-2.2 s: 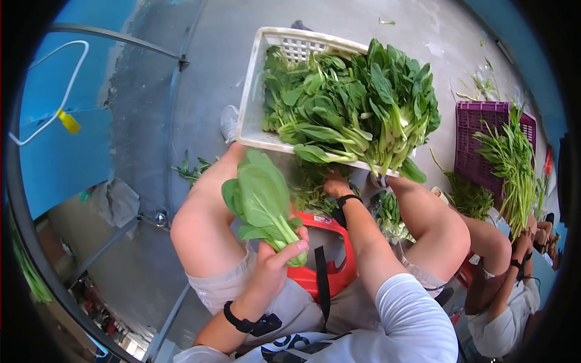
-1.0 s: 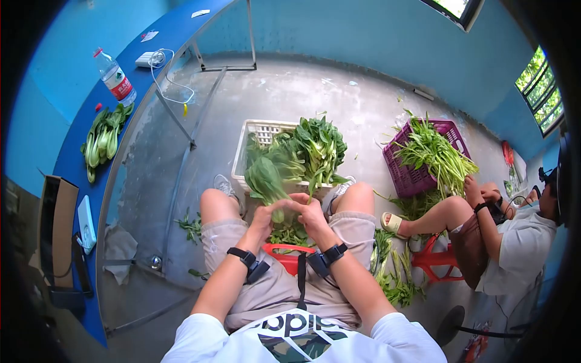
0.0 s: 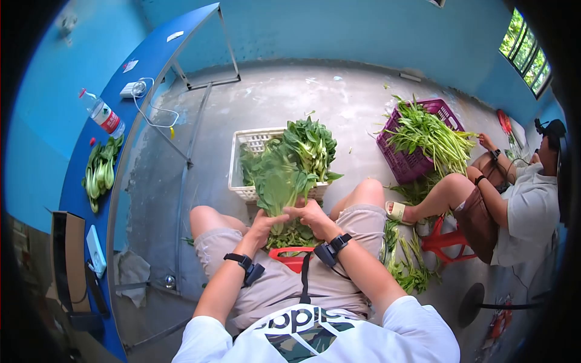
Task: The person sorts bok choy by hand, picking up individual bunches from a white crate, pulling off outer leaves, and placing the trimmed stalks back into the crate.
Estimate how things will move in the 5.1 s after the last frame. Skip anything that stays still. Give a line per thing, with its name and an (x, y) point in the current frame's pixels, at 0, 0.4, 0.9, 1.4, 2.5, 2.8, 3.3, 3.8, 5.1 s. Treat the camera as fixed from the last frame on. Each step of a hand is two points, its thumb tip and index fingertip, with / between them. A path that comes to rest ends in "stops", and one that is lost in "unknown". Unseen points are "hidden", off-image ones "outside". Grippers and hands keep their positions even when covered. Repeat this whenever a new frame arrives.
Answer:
bok choy head: (273, 186) (266, 195) (259, 185) (271, 188) (262, 192) (267, 189) (264, 193) (257, 192) (264, 191)
left hand: (288, 214)/(287, 206) (279, 207)/(282, 207) (273, 200)/(270, 195) (286, 207)/(282, 197) (279, 206)/(274, 199) (284, 209)/(281, 201) (278, 203)/(277, 198) (273, 202)/(268, 195) (275, 203)/(272, 198)
right hand: (285, 209)/(287, 207) (286, 211)/(289, 209) (300, 200)/(299, 199) (283, 201)/(286, 201) (288, 196)/(285, 201) (281, 202)/(282, 198) (283, 200)/(285, 203) (292, 201)/(290, 197) (295, 188)/(296, 190)

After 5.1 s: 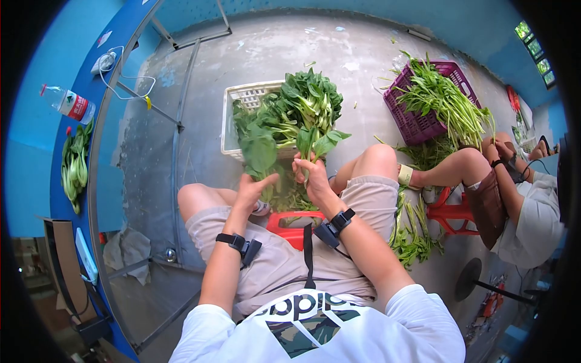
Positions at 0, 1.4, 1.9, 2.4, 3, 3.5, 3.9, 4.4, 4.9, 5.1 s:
bok choy head: (261, 160) (268, 147) (255, 154) (245, 159) (244, 154) (269, 143) (262, 149) (253, 158) (250, 163) (263, 161)
bunch of loose bok choy leaves: (313, 146) (304, 147) (292, 157) (278, 170) (293, 156) (298, 152) (299, 153) (304, 147) (304, 143) (299, 145)
left hand: (274, 173)/(270, 167) (276, 173)/(276, 168) (273, 170)/(272, 168) (261, 166)/(265, 162) (257, 164)/(260, 161) (276, 174)/(275, 166) (271, 173)/(267, 162) (280, 179)/(259, 156) (271, 171)/(268, 165) (279, 173)/(279, 167)
right hand: (297, 156)/(299, 158) (280, 173)/(281, 168) (277, 181)/(278, 170) (270, 185)/(270, 172) (287, 174)/(289, 164) (279, 172)/(280, 168) stops

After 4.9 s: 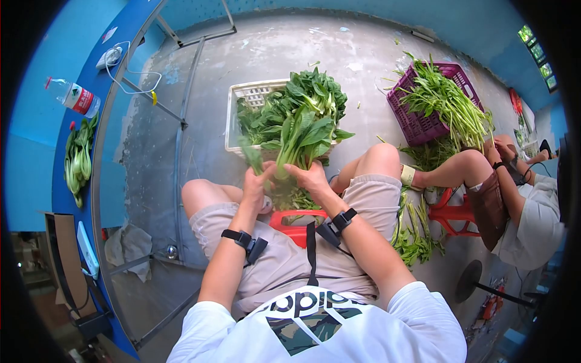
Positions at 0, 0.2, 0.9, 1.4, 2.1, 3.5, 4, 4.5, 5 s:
bok choy head: (255, 160) (268, 158) (260, 147) (271, 147) (257, 154) (256, 151) (263, 148) (269, 151) (269, 149)
bunch of loose bok choy leaves: (310, 141) (304, 142) (313, 145) (309, 149) (306, 147) (322, 139) (308, 149) (304, 146) (300, 148)
left hand: (276, 168)/(273, 162) (284, 170)/(284, 164) (268, 164)/(270, 161) (284, 174)/(285, 169) (271, 165)/(271, 162) (271, 165)/(269, 158) (276, 168)/(277, 160) (282, 169)/(280, 166) (279, 167)/(278, 165)
right hand: (286, 166)/(288, 160) (287, 167)/(287, 163) (298, 166)/(294, 164) (286, 169)/(290, 168) (287, 168)/(289, 167) (304, 153)/(308, 154) (290, 162)/(287, 159) (289, 163)/(290, 165) (281, 172)/(287, 169)

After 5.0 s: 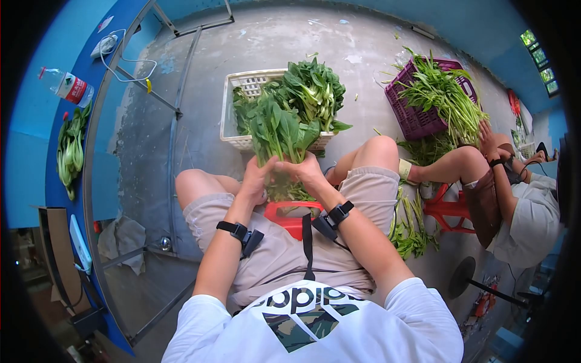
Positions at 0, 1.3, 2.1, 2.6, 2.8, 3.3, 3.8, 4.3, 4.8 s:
bok choy head: (266, 138) (233, 144) (249, 138) (263, 137) (266, 137) (260, 145) (261, 147) (249, 143) (260, 146)
bunch of loose bok choy leaves: (298, 138) (288, 139) (286, 144) (296, 135) (293, 139) (300, 138) (319, 135) (315, 127) (299, 137)
left hand: (276, 157)/(275, 155) (239, 145)/(244, 142) (256, 149)/(259, 149) (270, 156)/(273, 154) (275, 159)/(276, 157) (272, 155)/(278, 156) (269, 151)/(275, 152) (258, 148)/(263, 149) (272, 156)/(272, 154)
right hand: (279, 163)/(284, 159) (274, 168)/(279, 165) (287, 167)/(293, 165) (281, 161)/(288, 157) (277, 167)/(281, 159) (282, 160)/(283, 158) (288, 156)/(293, 155) (288, 153)/(298, 159) (281, 159)/(280, 159)

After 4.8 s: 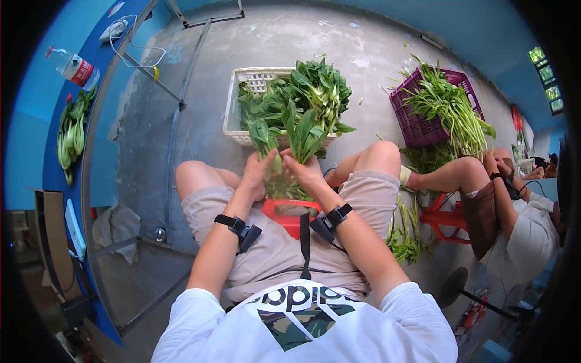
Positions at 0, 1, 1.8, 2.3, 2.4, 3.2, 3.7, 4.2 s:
bunch of loose bok choy leaves: (304, 136) (308, 135) (309, 136) (315, 129) (315, 130) (310, 138) (316, 150) (312, 136)
left hand: (276, 152)/(276, 151) (285, 159)/(286, 156) (275, 153)/(277, 153) (276, 151)/(280, 151) (277, 153)/(280, 152) (286, 161)/(284, 152) (287, 158)/(281, 150) (281, 158)/(277, 151)
right hand: (285, 156)/(283, 156) (291, 156)/(291, 153) (281, 159)/(285, 158) (297, 154)/(296, 152) (296, 155)/(295, 152) (286, 155)/(290, 155) (295, 151)/(298, 151) (296, 156)/(296, 153)

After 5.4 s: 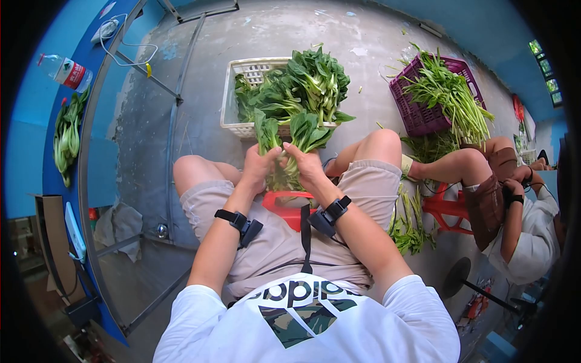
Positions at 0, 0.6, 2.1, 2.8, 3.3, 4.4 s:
bunch of loose bok choy leaves: (306, 135) (324, 129) (298, 127) (318, 130) (316, 123) (303, 126)
right hand: (286, 144)/(286, 147) (293, 139)/(296, 143) (282, 151)/(283, 146) (290, 142)/(293, 145) (298, 136)/(293, 137) (284, 145)/(283, 147)

